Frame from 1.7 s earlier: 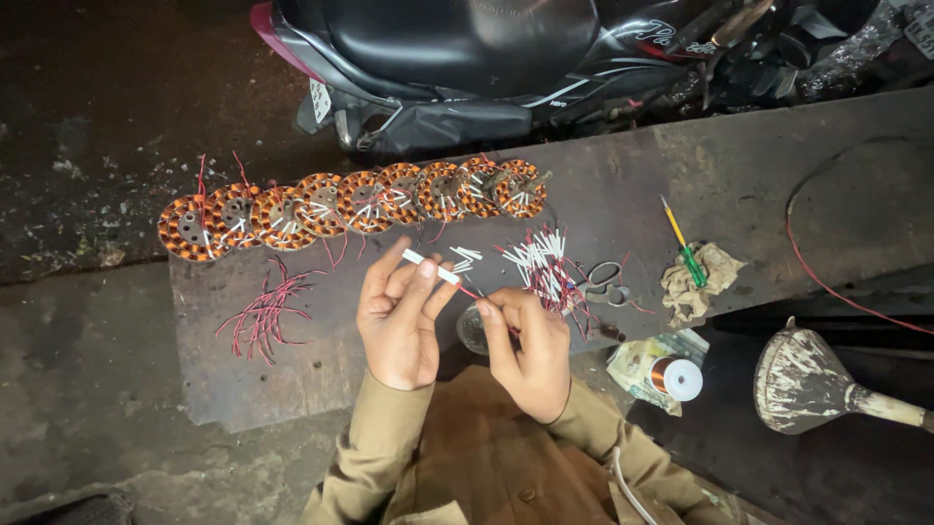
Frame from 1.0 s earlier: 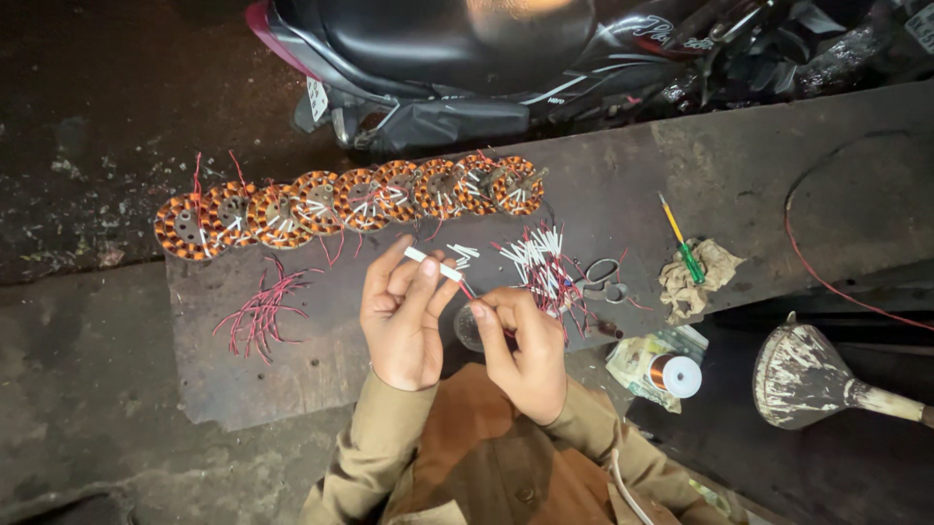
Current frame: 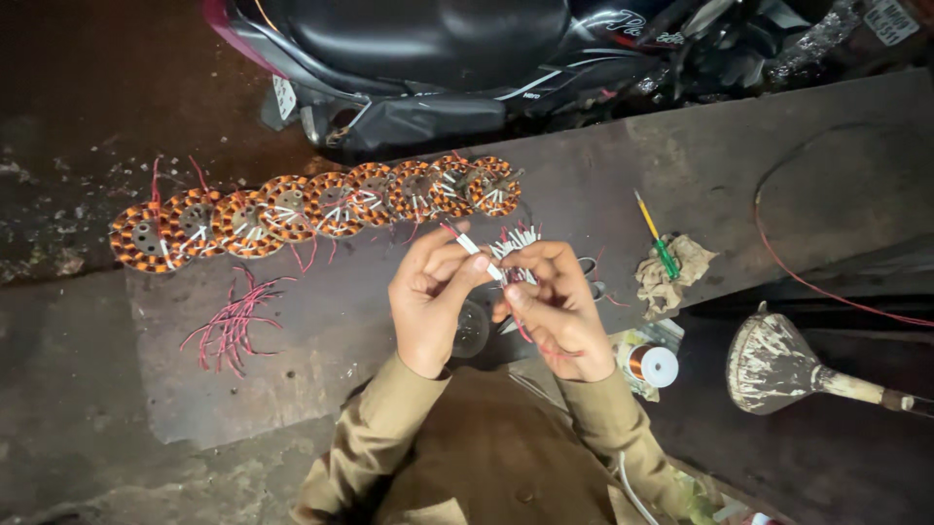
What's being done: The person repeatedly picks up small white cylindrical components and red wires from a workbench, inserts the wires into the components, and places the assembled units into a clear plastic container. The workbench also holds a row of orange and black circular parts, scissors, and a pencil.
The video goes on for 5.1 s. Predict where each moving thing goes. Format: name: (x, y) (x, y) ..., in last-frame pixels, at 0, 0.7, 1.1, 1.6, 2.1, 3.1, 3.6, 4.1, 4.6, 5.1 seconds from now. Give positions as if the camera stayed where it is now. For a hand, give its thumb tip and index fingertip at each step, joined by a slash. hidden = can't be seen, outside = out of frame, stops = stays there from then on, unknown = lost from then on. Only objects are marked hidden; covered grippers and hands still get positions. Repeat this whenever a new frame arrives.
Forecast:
red and black wire: (514, 303) (546, 302) hidden hidden hidden hidden hidden hidden hidden hidden
red and black wire: hidden hidden hidden (402, 337) (518, 336) (540, 332) (520, 301) (494, 273) (502, 272) (495, 287)
left hand: (477, 263)/(461, 224) (227, 337)/(199, 340) (232, 333)/(222, 338) (403, 348)/(403, 343) (429, 250)/(431, 245) (429, 254)/(430, 250) (467, 265)/(467, 259) (483, 271)/(483, 258) (464, 258)/(447, 221) (465, 266)/(450, 223)
right hand: (515, 293)/(523, 257) (557, 275)/(564, 279) (512, 281)/(513, 283) (406, 276)/(393, 281) (506, 292)/(505, 298) (521, 299)/(522, 299) (514, 293)/(521, 285) (499, 279)/(497, 280) (516, 282)/(509, 281) (504, 295)/(502, 296)

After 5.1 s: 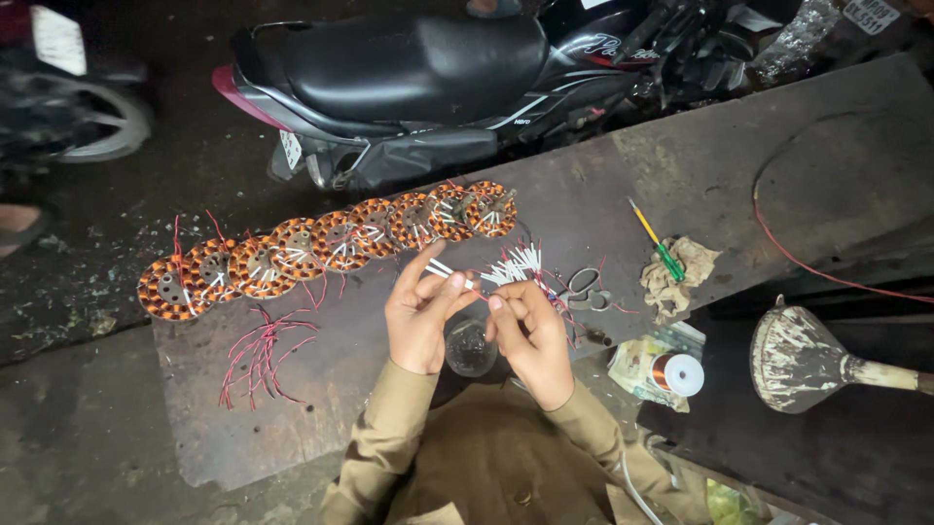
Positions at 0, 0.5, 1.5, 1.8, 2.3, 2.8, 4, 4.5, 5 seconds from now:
pair of white sleeves: (448, 274) (452, 274) (456, 278) (458, 281) (464, 286) (458, 277) (460, 267) (468, 266) (457, 275)
left hand: (457, 281)/(441, 243) (459, 282)/(446, 245) (468, 290)/(456, 245) (467, 292)/(457, 247) (473, 295)/(460, 247) (452, 285)/(434, 245) (458, 283)/(440, 246) (457, 282)/(448, 251) (469, 292)/(472, 269)

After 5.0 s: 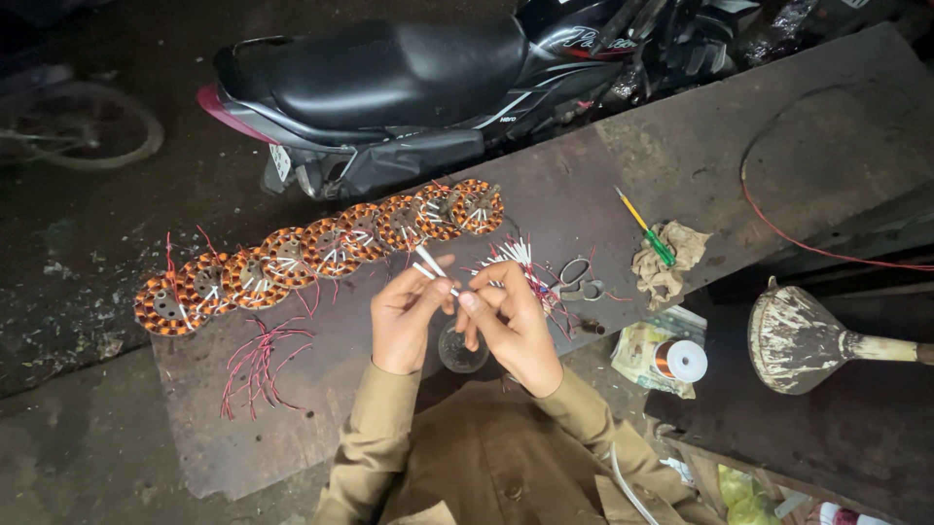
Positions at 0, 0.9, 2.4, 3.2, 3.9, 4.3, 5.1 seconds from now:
red and black wire: (467, 303) (505, 335) (499, 310) hidden hidden hidden hidden
red and black wire: hidden hidden hidden (494, 360) (574, 328) (573, 329) (515, 306)
left hand: (446, 285)/(449, 263) (455, 290)/(459, 282) (271, 352)/(259, 348) (430, 293)/(420, 270) (436, 286)/(429, 274) (436, 293)/(434, 278) (430, 285)/(427, 279)
right hand: (469, 298)/(475, 287) (480, 300)/(482, 285) (491, 299)/(499, 292) (514, 319)/(514, 317) (577, 315)/(573, 313) (577, 316)/(574, 320) (514, 302)/(514, 302)

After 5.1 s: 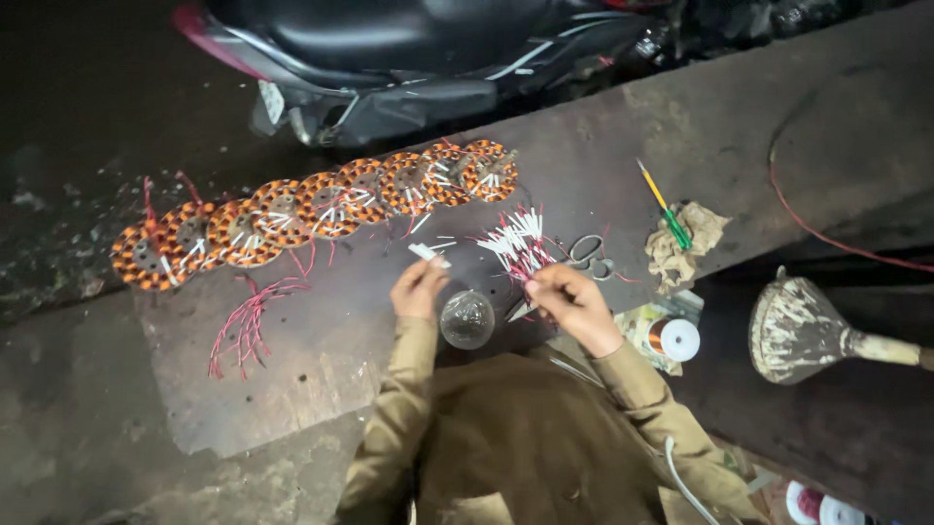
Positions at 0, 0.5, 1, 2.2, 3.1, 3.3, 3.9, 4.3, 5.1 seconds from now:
red and black wire: (531, 292) (473, 276) (472, 266) (488, 325) (480, 277) (479, 277) (510, 316) (513, 309) (552, 274)
pair of white sleeves: (428, 255) (427, 247) (427, 242) (447, 253) (437, 240) (435, 242) (440, 257) (430, 249) hidden
left hand: (438, 259)/(434, 251) (436, 263)/(425, 231) (435, 260)/(411, 221) (452, 273)/(457, 254) (426, 264)/(422, 243) (439, 268)/(431, 241) (461, 262)/(468, 261) (458, 252)/(462, 242) (359, 291)/(342, 288)
right hand: (531, 288)/(531, 288) (482, 283)/(488, 288) (483, 276)/(489, 281) (490, 272)/(486, 281) (497, 266)/(511, 248) (487, 269)/(504, 250) (494, 256)/(506, 218) (499, 269)/(503, 233) (545, 246)/(544, 240)

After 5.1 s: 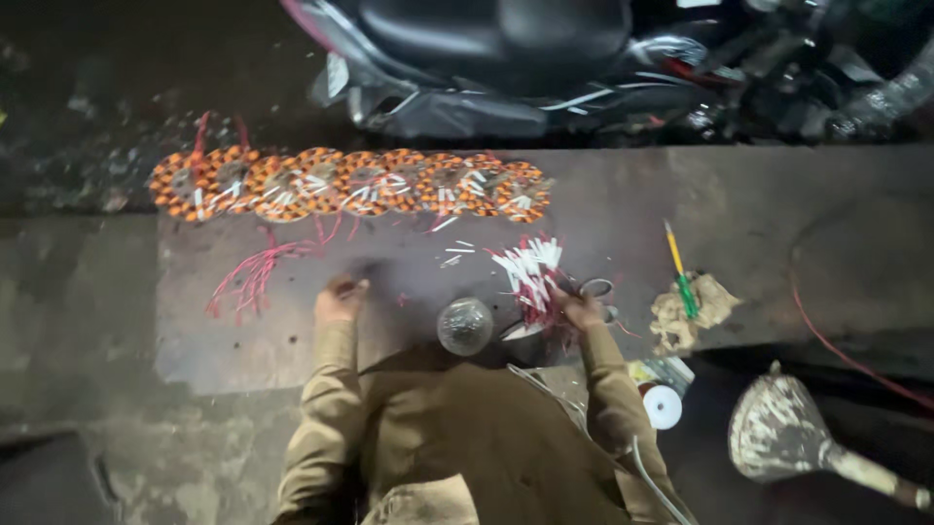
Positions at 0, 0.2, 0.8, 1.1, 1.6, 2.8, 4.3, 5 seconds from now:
red and black wire: hidden hidden hidden hidden (336, 273) (634, 345) (483, 281) (487, 293)
left hand: (372, 269)/(356, 263) (297, 291)/(284, 285) (267, 233)/(265, 227) (238, 225)/(234, 220) (328, 269)/(331, 262) (464, 217)/(462, 212) (449, 248)/(437, 205) (447, 257)/(436, 211)
right hand: (559, 275)/(559, 269) (580, 287)/(588, 293) (524, 323)/(530, 326) (446, 296)/(453, 289) (352, 293)/(358, 275) (649, 319)/(629, 332) (493, 295)/(494, 299) (493, 305)/(500, 302)

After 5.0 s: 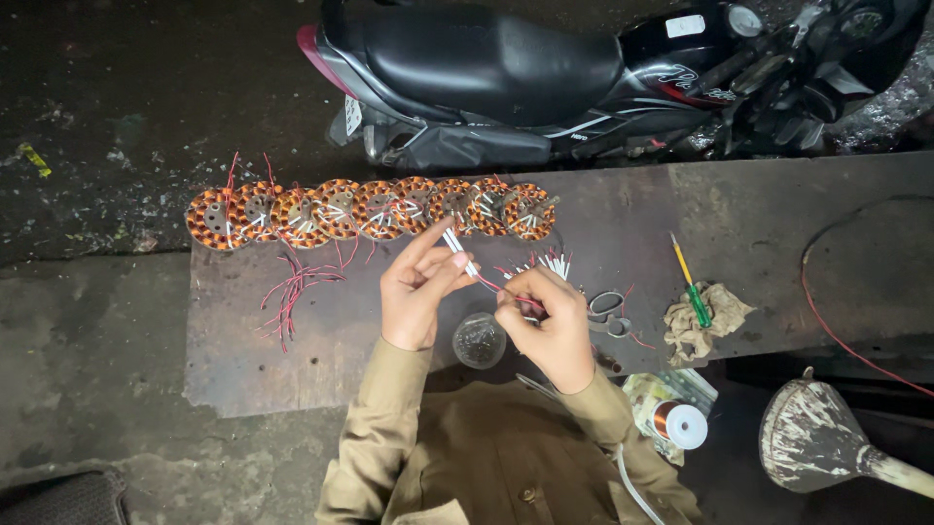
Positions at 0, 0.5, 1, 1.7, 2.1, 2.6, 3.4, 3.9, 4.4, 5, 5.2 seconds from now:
red and black wire: (499, 290) (508, 292) (511, 293) (524, 323) (522, 313) (515, 305) (568, 308) hidden hidden hidden hidden
left hand: (460, 261)/(449, 220) (463, 267)/(450, 224) (452, 268)/(426, 234) (470, 269)/(430, 221) (477, 267)/(439, 218) (471, 268)/(453, 238) (411, 326)/(392, 320) (309, 309)/(268, 290) (292, 273)/(282, 266) (340, 289)/(321, 270) (362, 295)/(346, 270)
right hand: (505, 302)/(511, 298) (508, 305)/(519, 300) (504, 295)/(512, 293) (503, 275)/(509, 242) (512, 275)/(517, 243) (501, 280)/(498, 262) (558, 291)/(575, 274) (574, 282)/(590, 271) (543, 374)/(556, 371) (534, 358)/(547, 358) (555, 315)/(573, 298)

